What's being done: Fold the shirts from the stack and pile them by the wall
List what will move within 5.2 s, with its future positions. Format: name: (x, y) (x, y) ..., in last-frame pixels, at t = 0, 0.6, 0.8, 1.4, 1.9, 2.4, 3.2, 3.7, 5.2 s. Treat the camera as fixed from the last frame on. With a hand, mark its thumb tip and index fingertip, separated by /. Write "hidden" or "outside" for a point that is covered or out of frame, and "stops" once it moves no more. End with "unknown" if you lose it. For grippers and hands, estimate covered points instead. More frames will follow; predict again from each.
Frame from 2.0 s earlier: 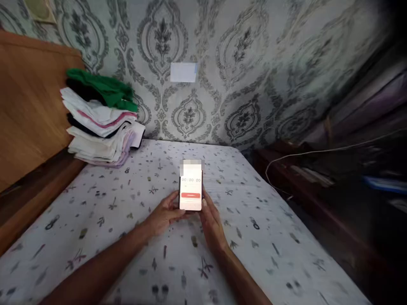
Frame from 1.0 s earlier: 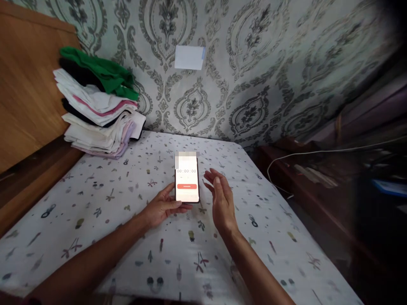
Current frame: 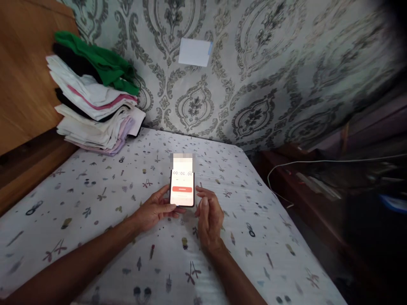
smartphone: (182, 183) (180, 180) (180, 181) (180, 180) (181, 181) (182, 180) (179, 179) (178, 176) (158, 134)
green polo shirt: (103, 61) (103, 61) (103, 61) (103, 61) (103, 61) (103, 61) (103, 61) (103, 61) (111, 67)
left hand: (178, 206)/(179, 183) (176, 202)/(177, 182) (176, 201)/(177, 181) (176, 202)/(177, 181) (177, 203)/(178, 182) (177, 203)/(178, 182) (177, 197)/(175, 180) (175, 193)/(172, 177) (109, 73)/(105, 60)
right hand: (205, 198)/(195, 196) (202, 192)/(191, 187) (201, 192)/(189, 185) (201, 192)/(189, 184) (202, 192)/(191, 184) (202, 192)/(192, 183) (204, 189)/(201, 181) (203, 188)/(199, 180) unknown

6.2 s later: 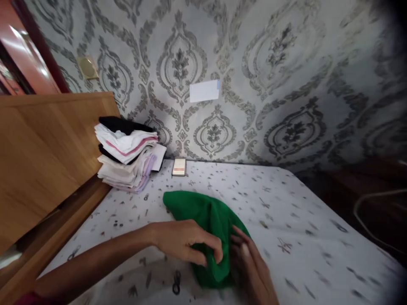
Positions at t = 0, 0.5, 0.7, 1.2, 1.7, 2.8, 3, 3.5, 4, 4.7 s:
green polo shirt: (210, 225) (209, 240) (205, 258) hidden hidden (214, 272) (234, 290) (246, 302) outside (254, 282)
left hand: (210, 268)/(214, 269) (193, 236)/(184, 229) (191, 237)/(186, 218) (150, 196)/(136, 193) unknown

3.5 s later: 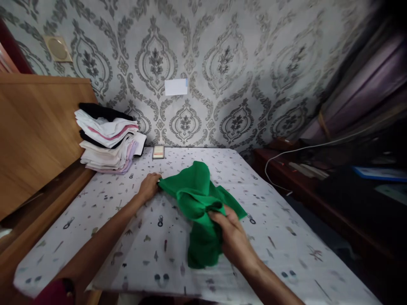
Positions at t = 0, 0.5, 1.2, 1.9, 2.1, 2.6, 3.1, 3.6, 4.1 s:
green polo shirt: (200, 203) (219, 175) (202, 188) (189, 210) (186, 211) (184, 208) (186, 213) (190, 209) (187, 210)
left hand: (157, 185)/(163, 181) (155, 119)/(153, 118) (142, 179)/(140, 179) (150, 170)/(150, 171) (155, 167)/(153, 166) (152, 166)/(151, 164) (175, 180)/(173, 172) (177, 195)/(178, 187) (226, 183)/(229, 180)
right hand: (207, 207)/(205, 212) (274, 145)/(263, 134) (267, 219)/(240, 202) (216, 170)/(214, 174) (206, 163)/(209, 167) (208, 160)/(207, 159) (195, 174)/(194, 168) (230, 184)/(225, 178) (235, 192)/(235, 186)

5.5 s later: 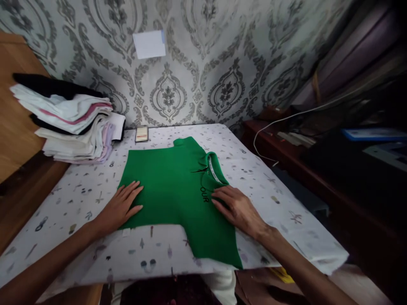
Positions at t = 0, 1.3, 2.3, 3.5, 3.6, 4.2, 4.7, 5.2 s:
green polo shirt: (173, 188) (171, 195) (168, 192) (169, 178) stops
left hand: (141, 204)/(145, 187) (129, 168)/(133, 170) (124, 216)/(132, 204) (124, 182)/(123, 179) (125, 183)/(123, 179) (125, 184)/(124, 179) (158, 198)/(167, 191) (158, 200)/(167, 193)
right hand: (214, 197)/(209, 195) (203, 176)/(197, 175) (212, 231)/(208, 216) (211, 172)/(213, 167) (212, 179)/(215, 172) (212, 175)/(207, 167) (198, 158)/(194, 159) (181, 172)/(178, 162)

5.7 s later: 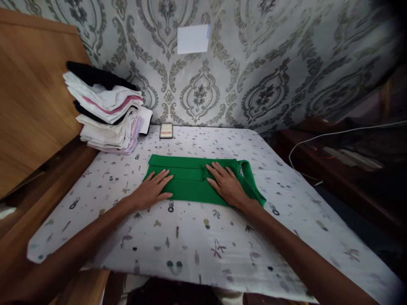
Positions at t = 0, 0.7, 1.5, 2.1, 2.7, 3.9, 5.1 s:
green polo shirt: (196, 180) (201, 179) (215, 180) (214, 179) (209, 187) (213, 180) (215, 180)
left hand: (170, 191)/(173, 175) (155, 158)/(151, 157) (200, 154)/(199, 154) (197, 177)/(199, 173) (197, 166)/(199, 165) (193, 156)/(195, 158) (182, 155)/(181, 153)
right hand: (208, 178)/(205, 166) (153, 191)/(149, 190) (202, 195)/(203, 189) (212, 186)/(209, 179) (207, 167)/(203, 168) (204, 177)/(203, 179) (186, 193)/(181, 192)

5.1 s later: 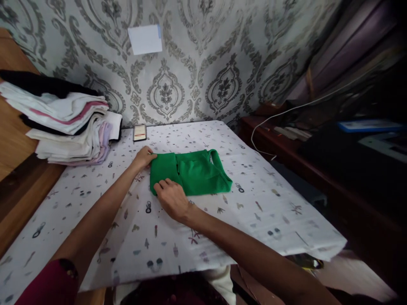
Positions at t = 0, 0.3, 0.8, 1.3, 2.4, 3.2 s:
green polo shirt: (188, 173) (200, 168) (208, 172) (207, 171) (211, 166) (215, 120)
left hand: (156, 155)/(154, 153) (174, 138)/(171, 138) (207, 148)/(209, 145) (213, 164)/(211, 153) (199, 165)/(194, 161) (202, 118)/(204, 116)
right hand: (161, 191)/(156, 191) (188, 183)/(179, 161) (222, 187)/(217, 179) (207, 184)/(205, 177) (218, 150)/(216, 148) (227, 119)/(227, 113)

